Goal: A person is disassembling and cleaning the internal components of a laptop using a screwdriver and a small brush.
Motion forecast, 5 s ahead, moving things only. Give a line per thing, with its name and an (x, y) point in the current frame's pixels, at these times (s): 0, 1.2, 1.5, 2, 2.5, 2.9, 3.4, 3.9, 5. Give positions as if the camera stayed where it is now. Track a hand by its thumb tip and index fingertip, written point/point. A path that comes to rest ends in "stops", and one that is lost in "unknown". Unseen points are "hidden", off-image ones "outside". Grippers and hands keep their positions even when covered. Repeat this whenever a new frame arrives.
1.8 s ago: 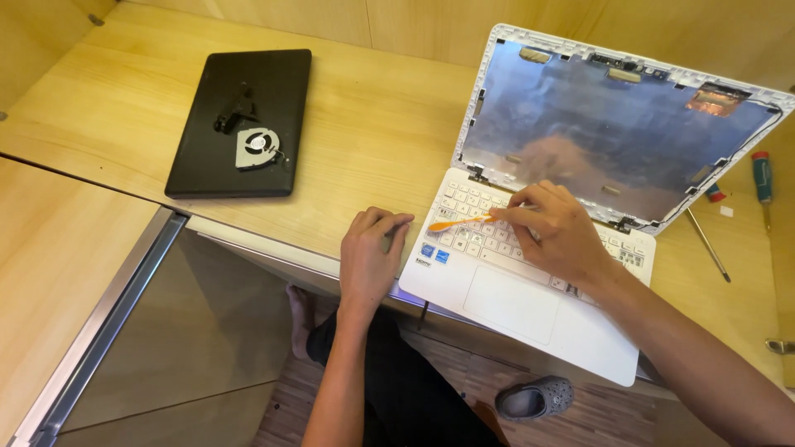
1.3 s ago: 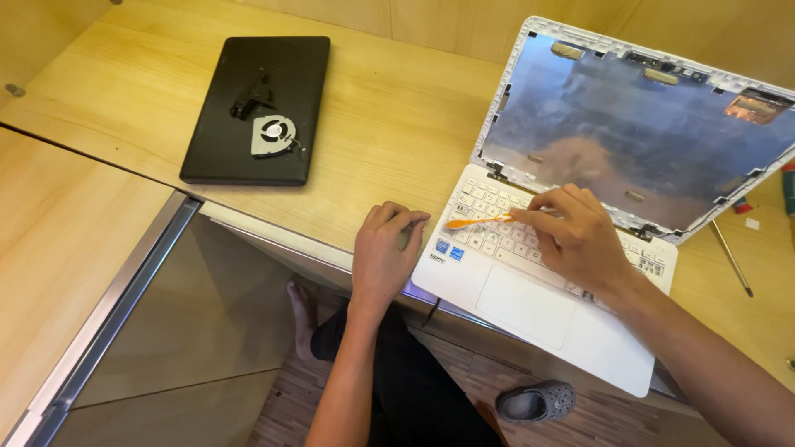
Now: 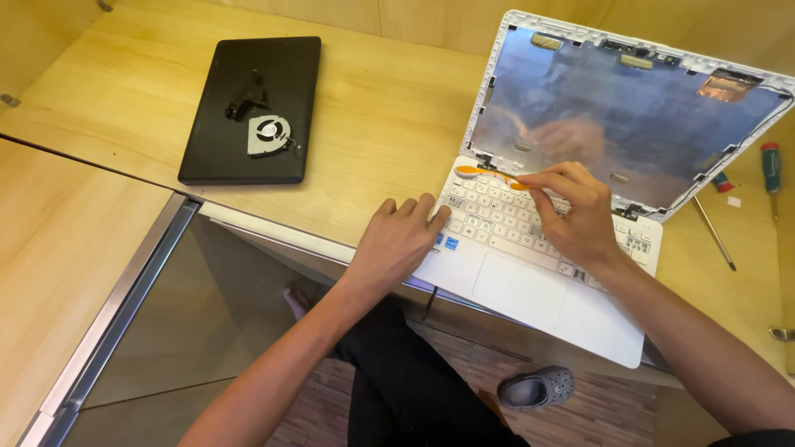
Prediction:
orange and white toothbrush: (504, 178) (471, 238) (456, 222) (440, 226) (431, 195) (420, 187) (470, 165) (503, 164) (497, 178)
left hand: (425, 221)/(444, 214) (418, 230)/(445, 213) (422, 228)/(442, 218) (421, 227)/(422, 204) (423, 225)/(428, 215) (421, 225)/(430, 217) (413, 232)/(441, 219) (433, 223)/(447, 210) (469, 279)/(441, 228)
right hand: (533, 187)/(519, 180) (498, 235)/(466, 221) (484, 230)/(458, 220) (471, 222)/(464, 226) (450, 210)/(444, 199) (447, 212)/(450, 202) (477, 189)/(482, 187) (508, 176)/(512, 177) (506, 192)/(502, 183)

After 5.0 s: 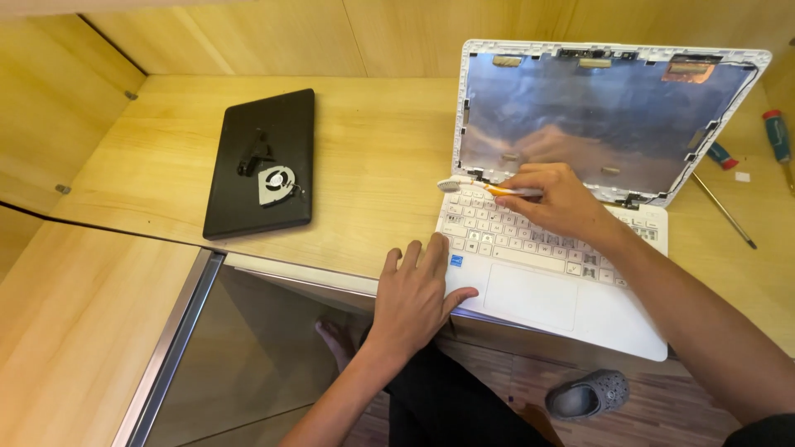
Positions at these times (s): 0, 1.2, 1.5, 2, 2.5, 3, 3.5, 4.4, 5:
orange and white toothbrush: (489, 189) (497, 169) (512, 177) (496, 222) (502, 218) (502, 222) (494, 216) (497, 218) (490, 222)
left hand: (476, 290)/(442, 244) (451, 246)/(451, 231) (449, 253)/(449, 249) (433, 248)/(425, 247) (437, 256)/(443, 242) (442, 253)/(456, 242) (440, 242)/(433, 244) (433, 237)/(429, 240) (436, 236)/(432, 242)
right hand: (500, 200)/(496, 193) (508, 180)/(505, 171) (524, 178)/(514, 172) (505, 220)/(514, 218) (514, 219)/(522, 213) (508, 224)/(519, 219) (503, 213)/(516, 208) (507, 213)/(518, 211) (501, 218)/(510, 218)

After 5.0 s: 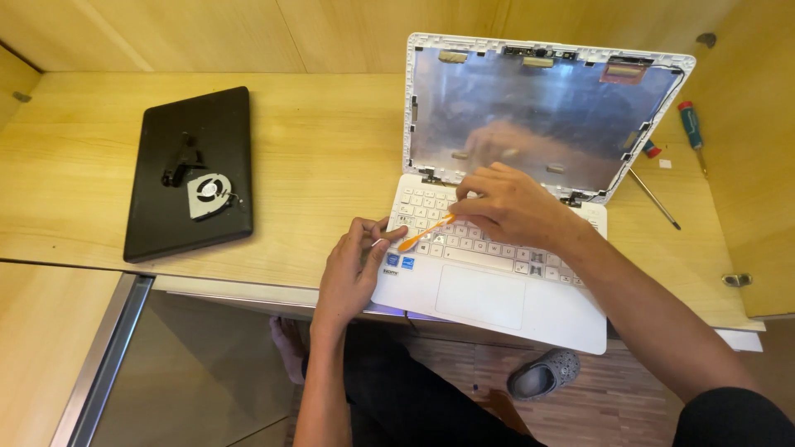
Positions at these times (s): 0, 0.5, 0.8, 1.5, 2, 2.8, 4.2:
orange and white toothbrush: (442, 222) (449, 214) (449, 213) (447, 216) (445, 220) (454, 212) (438, 204)
right hand: (453, 218)/(463, 217) (457, 209)/(468, 207) (458, 208)/(467, 206) (455, 206)/(463, 206) (454, 214)/(466, 212) (464, 205)/(469, 203) (447, 210)/(460, 199)

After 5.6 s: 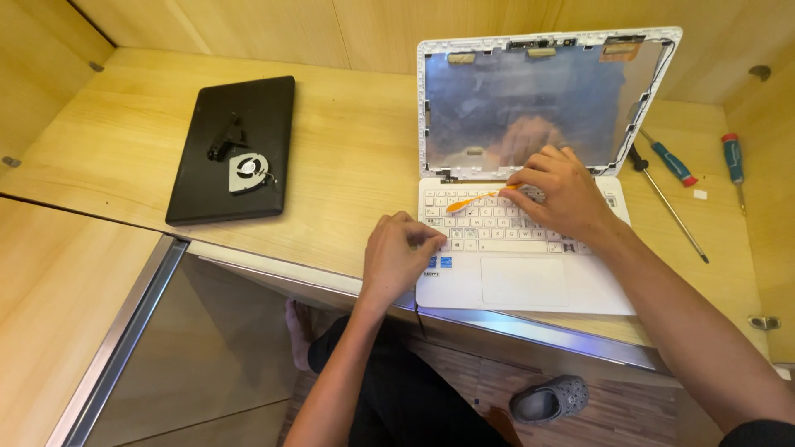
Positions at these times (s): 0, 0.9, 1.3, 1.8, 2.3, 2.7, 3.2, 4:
left hand: (441, 241)/(439, 239) (454, 273)/(450, 245) (456, 272)/(444, 244) (459, 278)/(441, 245) (460, 276)/(446, 242) (458, 275)/(447, 245) (440, 276)/(441, 242) (451, 263)/(452, 241)

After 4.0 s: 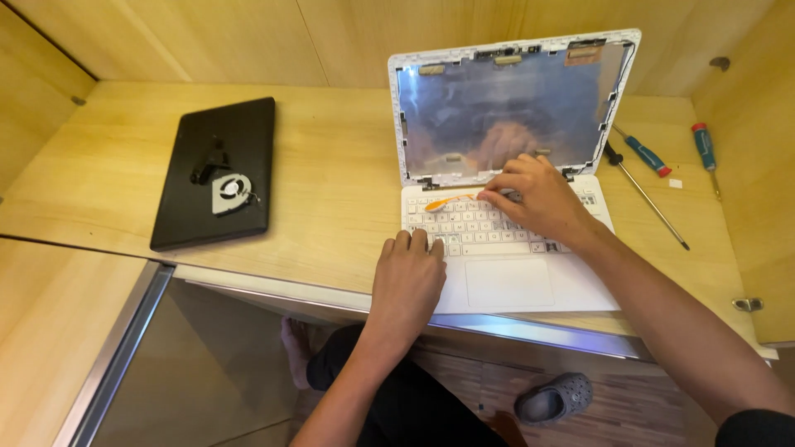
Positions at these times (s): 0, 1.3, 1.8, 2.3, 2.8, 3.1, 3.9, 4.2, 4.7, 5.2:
orange and white toothbrush: (475, 196) (474, 193) (477, 196) (477, 222) (480, 215) (480, 217) (475, 225) (477, 225) (481, 221) (481, 219)
small white keycap: hidden hidden (429, 247) (398, 237) (400, 244) (406, 245) stops
left hand: (436, 267)/(436, 245) (437, 250)/(432, 245) (437, 258)/(435, 250) (402, 241)/(394, 243) (407, 250)/(397, 250) (416, 249)/(406, 243) (411, 251)/(410, 248) stops
right hand: (482, 191)/(487, 192) (486, 190)/(489, 189) (488, 192)/(490, 191) (484, 215)/(491, 211) (489, 212)/(498, 206) (490, 212)/(498, 206) (480, 223)/(494, 217) (483, 223)/(496, 219) (494, 216)/(505, 213) (489, 215)/(501, 211)

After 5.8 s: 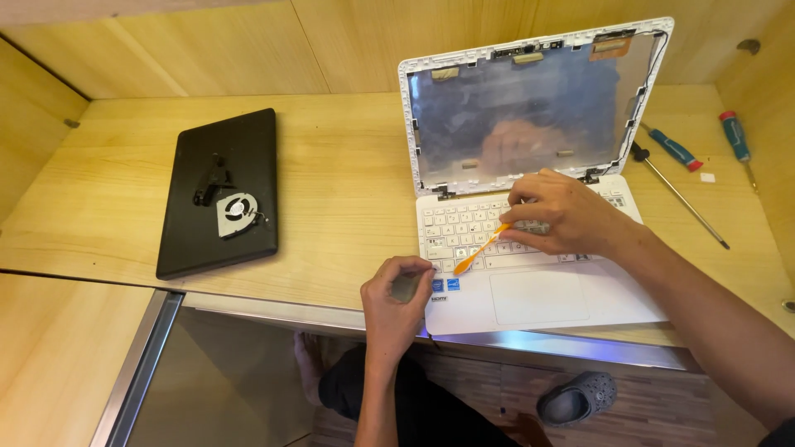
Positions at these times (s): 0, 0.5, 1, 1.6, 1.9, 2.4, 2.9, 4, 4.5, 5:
orange and white toothbrush: (493, 237) (494, 236) (496, 234) (499, 208) (497, 206) (496, 204) (499, 194) stops
left hand: (433, 273)/(432, 265) (431, 274)/(429, 269) (437, 275)/(442, 280) (450, 271)/(448, 269) (454, 263)/(453, 259) (450, 263)/(446, 243) (459, 276)/(461, 259) (474, 268)/(465, 254) (471, 264)/(466, 255) (479, 265)/(469, 257)
right hand: (503, 233)/(513, 228) (502, 230)/(516, 224) (504, 228)/(517, 222) (512, 201)/(522, 193) (510, 201)/(517, 195) (508, 198)/(514, 192) stops

